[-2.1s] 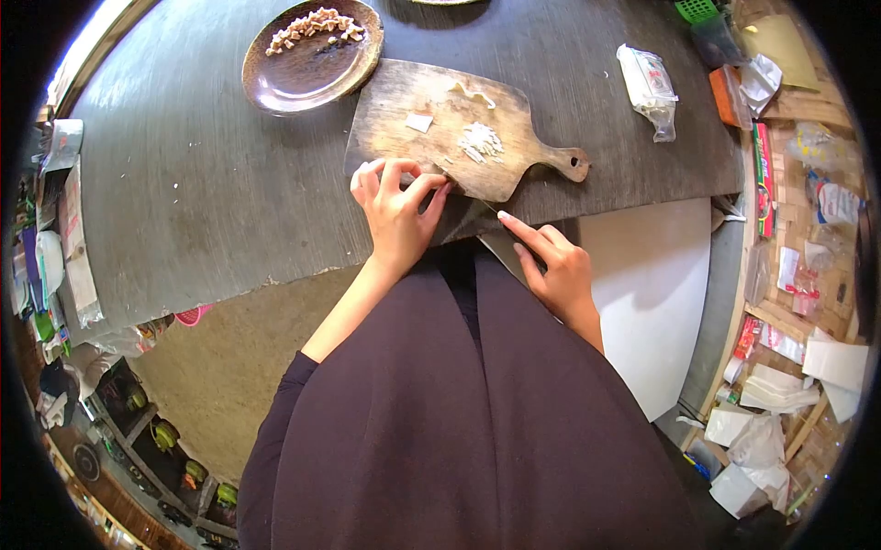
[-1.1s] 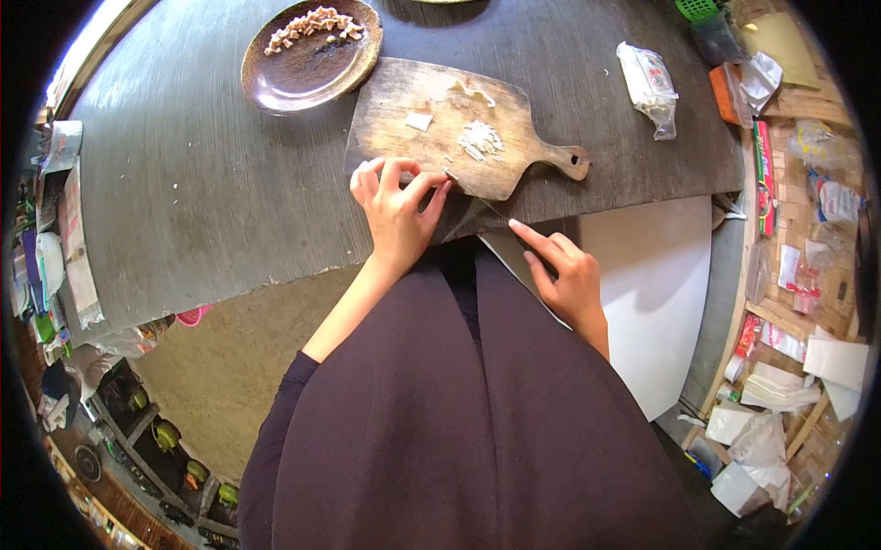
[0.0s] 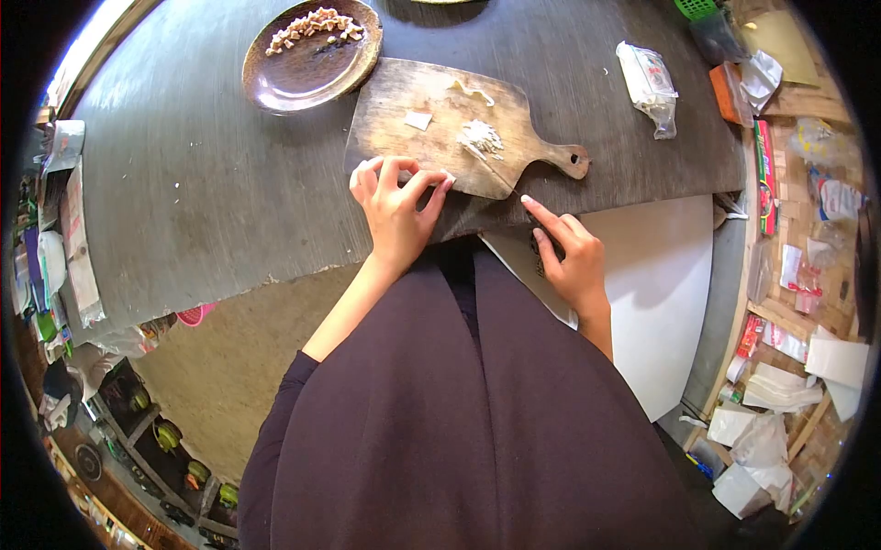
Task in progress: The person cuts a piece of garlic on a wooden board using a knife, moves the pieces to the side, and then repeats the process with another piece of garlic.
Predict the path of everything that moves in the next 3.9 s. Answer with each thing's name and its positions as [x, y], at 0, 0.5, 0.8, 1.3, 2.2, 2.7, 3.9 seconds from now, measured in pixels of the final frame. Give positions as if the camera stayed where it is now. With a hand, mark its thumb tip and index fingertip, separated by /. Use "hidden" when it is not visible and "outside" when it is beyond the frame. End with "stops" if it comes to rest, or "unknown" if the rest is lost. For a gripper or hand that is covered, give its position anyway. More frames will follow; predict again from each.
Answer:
kitchen knife with dark handle: [515, 191] [502, 213] [500, 212] [509, 223] [499, 214] [505, 225] [495, 213]
right hand: [534, 234]/[523, 201] [529, 253]/[513, 219] [525, 250]/[509, 217] [534, 258]/[519, 227] [524, 254]/[509, 221] [529, 262]/[515, 232] [518, 251]/[503, 219]

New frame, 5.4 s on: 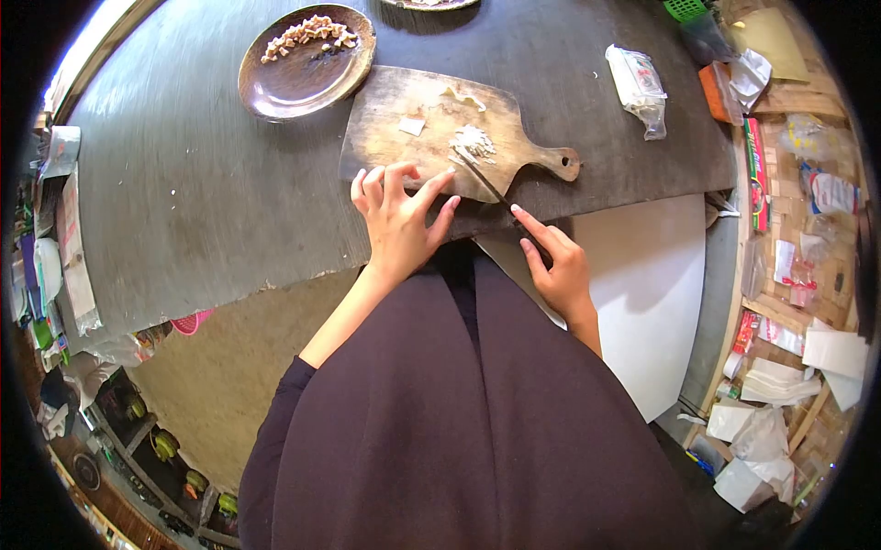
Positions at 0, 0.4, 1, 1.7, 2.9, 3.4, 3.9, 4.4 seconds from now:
kitchen knife with dark handle: [504, 201] [509, 201] [508, 209] [542, 164] [506, 183] [499, 186] [499, 195] [499, 202]
flat square white garlic slice: [412, 125] [412, 125] [412, 125] [413, 124] [437, 162] stops
left hand: [448, 202]/[452, 175] [461, 195]/[465, 167] [397, 143]/[394, 115] [410, 130]/[403, 122] [428, 184]/[427, 175] [427, 185]/[426, 170] [434, 195]/[435, 177] [432, 183]/[430, 170]
right hand: [524, 242]/[516, 207] [528, 241]/[520, 205] [536, 241]/[521, 209] [569, 200]/[559, 168] [533, 217]/[519, 184] [521, 227]/[509, 188] [521, 234]/[509, 197] [521, 240]/[507, 205]

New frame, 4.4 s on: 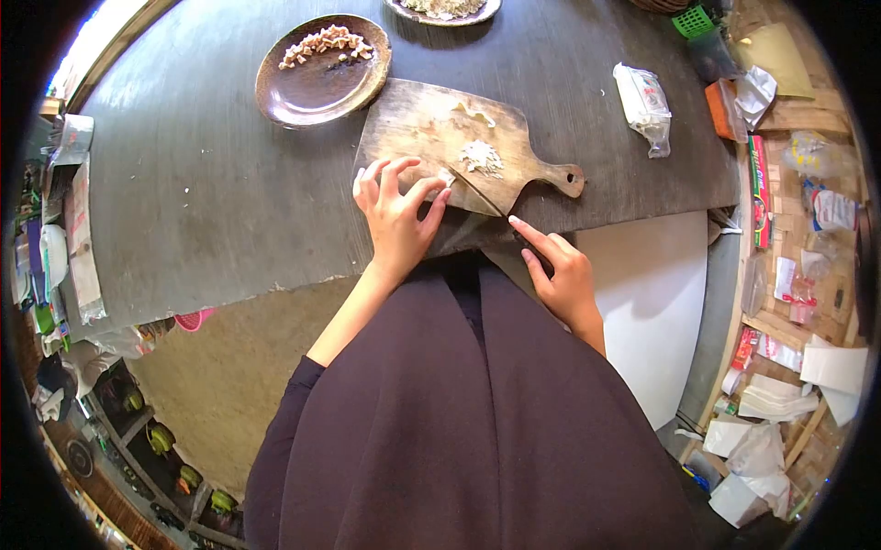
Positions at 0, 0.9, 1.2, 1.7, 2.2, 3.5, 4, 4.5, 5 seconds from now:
kitchen knife with dark handle: [505, 216] [501, 221] [492, 227] [482, 222] [500, 220] [490, 239] [487, 229] [475, 221] [489, 229]
right hand: [524, 253]/[513, 219] [516, 261]/[508, 226] [502, 268]/[498, 230] [490, 265]/[484, 226] [505, 263]/[500, 225] [497, 282]/[489, 250] [495, 274]/[489, 236] [485, 267]/[476, 229] [496, 273]/[488, 238]

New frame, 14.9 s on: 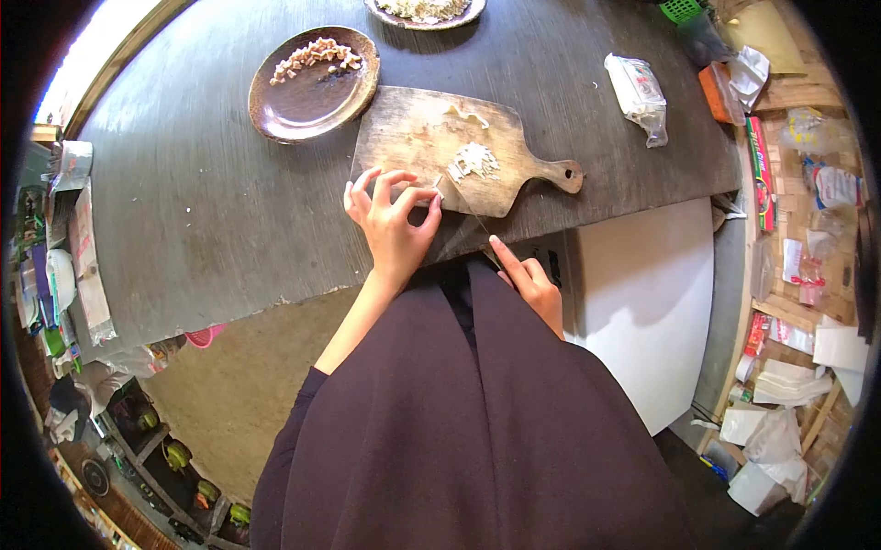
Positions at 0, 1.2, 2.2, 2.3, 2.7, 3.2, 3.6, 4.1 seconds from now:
kitchen knife with dark handle: [487, 232] [484, 238] [483, 239] [486, 238] [491, 237] [478, 243] [469, 236] [483, 243]

